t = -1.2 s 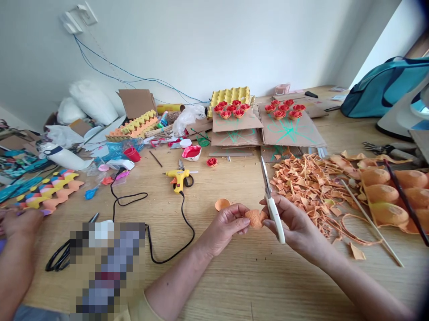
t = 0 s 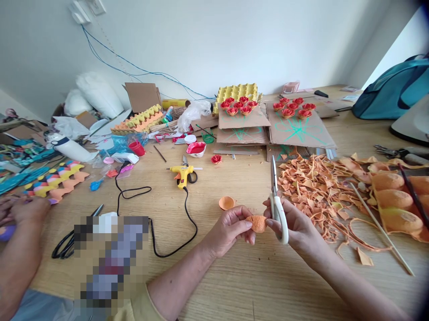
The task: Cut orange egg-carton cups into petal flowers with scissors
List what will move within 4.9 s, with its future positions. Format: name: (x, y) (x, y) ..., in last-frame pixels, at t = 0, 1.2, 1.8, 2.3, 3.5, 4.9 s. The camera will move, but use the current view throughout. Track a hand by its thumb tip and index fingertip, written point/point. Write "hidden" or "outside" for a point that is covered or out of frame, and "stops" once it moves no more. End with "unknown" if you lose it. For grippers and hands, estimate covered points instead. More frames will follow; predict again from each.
white-handled scissors: (276, 201) (277, 200) (283, 200) (278, 200) (257, 232) (275, 202)
orange egg-carton cup: (257, 223) (259, 226) (249, 208) (255, 215) (230, 192) (249, 207)
left hand: (255, 222)/(250, 225) (258, 227)/(255, 230) (248, 211)/(246, 214) (254, 219)/(251, 219) (230, 200)/(230, 201) (249, 217)/(248, 217)
right hand: (266, 219)/(264, 206) (265, 217)/(264, 206) (270, 216)/(269, 207) (267, 218)/(265, 211) (250, 245)/(263, 256) (264, 226)/(257, 210)

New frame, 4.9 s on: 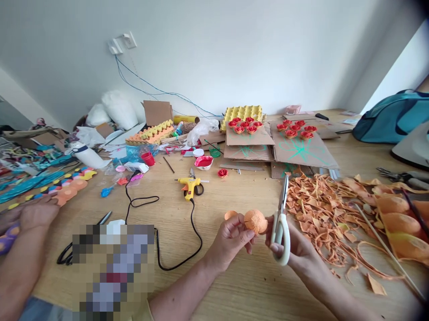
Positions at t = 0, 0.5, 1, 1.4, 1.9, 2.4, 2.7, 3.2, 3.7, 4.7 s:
white-handled scissors: (282, 218) (287, 223) (279, 234) (284, 228) (281, 226) (286, 225) (270, 234) (267, 233) (267, 233) (266, 236)
orange egg-carton cup: (255, 222) (265, 237) (262, 245) (259, 242) (261, 245) (253, 224) (248, 220) (246, 219) (246, 220) (252, 227)
left hand: (256, 232)/(255, 232) (267, 251)/(267, 242) (270, 254)/(264, 242) (268, 247)/(258, 237) (270, 252)/(267, 249) (250, 227)/(247, 227) (246, 220)/(243, 221) (249, 221)/(243, 221) (250, 221)/(244, 221) (255, 226)/(255, 228)
right hand: (270, 242)/(263, 226) (272, 248)/(270, 234) (269, 255)/(267, 242) (271, 246)/(270, 237) (272, 243)/(273, 235) (277, 240)/(279, 236) (274, 247)/(277, 247) (272, 246)/(272, 237) (272, 244)/(273, 234) (267, 251)/(272, 240)

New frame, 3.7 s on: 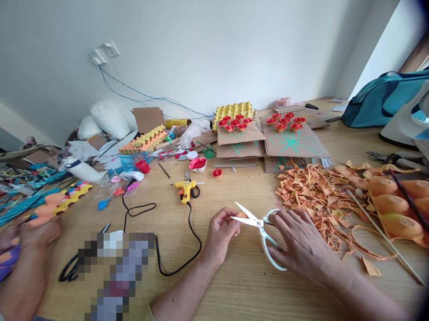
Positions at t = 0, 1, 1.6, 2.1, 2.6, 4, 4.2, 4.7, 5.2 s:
white-handled scissors: (263, 228) (262, 232) (263, 234) (263, 236) (263, 235) (264, 236) (265, 234) (276, 221) (279, 218)
orange egg-carton cup: (241, 218) (247, 224) (248, 227) (249, 227) (247, 226) (245, 222) (243, 222) (254, 244) (257, 238)
left hand: (243, 219)/(239, 219) (248, 223)/(250, 225) (250, 227)/(251, 229) (249, 226)/(250, 229) (249, 227)/(250, 230) (249, 227)/(237, 216) (248, 227)/(238, 217) (258, 244)/(254, 226) (266, 253)/(259, 222)
right hand: (269, 239)/(268, 229) (264, 246)/(268, 235) (268, 249)/(268, 238) (266, 251)/(273, 247) (268, 251)/(275, 248) (269, 248)/(278, 252) (268, 244)/(272, 249) (268, 239)/(266, 234) (267, 237)/(267, 230)

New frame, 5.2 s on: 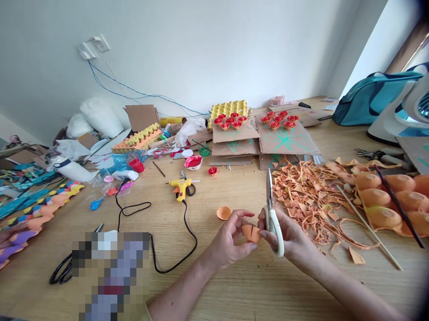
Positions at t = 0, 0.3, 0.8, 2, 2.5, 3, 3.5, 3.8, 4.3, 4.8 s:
white-handled scissors: (271, 213) (272, 215) (279, 212) (276, 219) (276, 220) (277, 220) (278, 220) (279, 220) (277, 220) (296, 204)
orange egg-carton cup: (251, 233) (250, 229) (255, 216) (255, 200) (256, 203) (256, 201) (255, 199) (254, 197) (251, 194) (263, 205)
left hand: (259, 247)/(253, 218) (254, 239)/(249, 212) (260, 222)/(252, 203) (262, 206)/(255, 195) (266, 210)/(259, 200) (267, 208)/(256, 195) (266, 207)/(253, 192) (264, 205)/(251, 191) (257, 200)/(247, 188) (269, 213)/(260, 196)
right hand: (260, 231)/(260, 225) (258, 232)/(261, 226) (264, 225)/(267, 218) (273, 230)/(268, 228) (275, 233)/(271, 231) (275, 234)/(270, 228) (276, 233)/(276, 234) (275, 230)/(277, 236) (274, 230)/(277, 237) (282, 218)/(278, 213)

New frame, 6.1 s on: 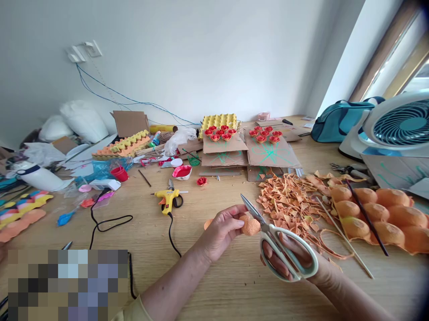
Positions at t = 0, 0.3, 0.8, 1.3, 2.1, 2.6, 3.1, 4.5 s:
white-handled scissors: (270, 234) (273, 228) (269, 227) (262, 226) (261, 230) (263, 234) (264, 236) (265, 239)
orange egg-carton cup: (249, 224) (253, 226) (245, 216) (240, 211) (249, 219) (251, 221) (251, 222) (239, 221)
left hand: (246, 224)/(253, 210) (251, 226)/(258, 214) (248, 216)/(244, 216) (242, 211)/(241, 214) (254, 218)/(253, 219) (253, 219)/(254, 219) (254, 221)/(256, 222) (252, 227)/(253, 230)
right hand: (278, 233)/(265, 257) (279, 227)/(266, 249) (265, 237)/(266, 244) (263, 238)/(264, 234) (263, 244)/(263, 233) (263, 249)/(269, 244) (263, 251)/(272, 250) (264, 253)/(273, 251)

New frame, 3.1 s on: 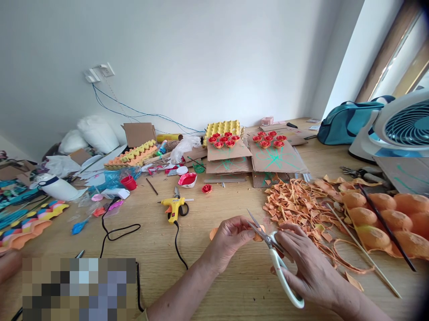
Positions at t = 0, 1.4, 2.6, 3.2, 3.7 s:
white-handled scissors: (272, 247) (273, 250) (258, 273) (257, 271) (271, 247)
orange egg-carton cup: (257, 232) (245, 231) (223, 212) (218, 217) (217, 221)
left hand: (260, 231)/(263, 232) (259, 238)/(260, 240) (221, 209)/(218, 207) (216, 215)/(212, 214) (213, 219)/(210, 218)
right hand: (272, 263)/(281, 263) (273, 266)/(282, 264) (264, 281)/(271, 282) (266, 278)/(274, 281) (275, 251)/(286, 259)

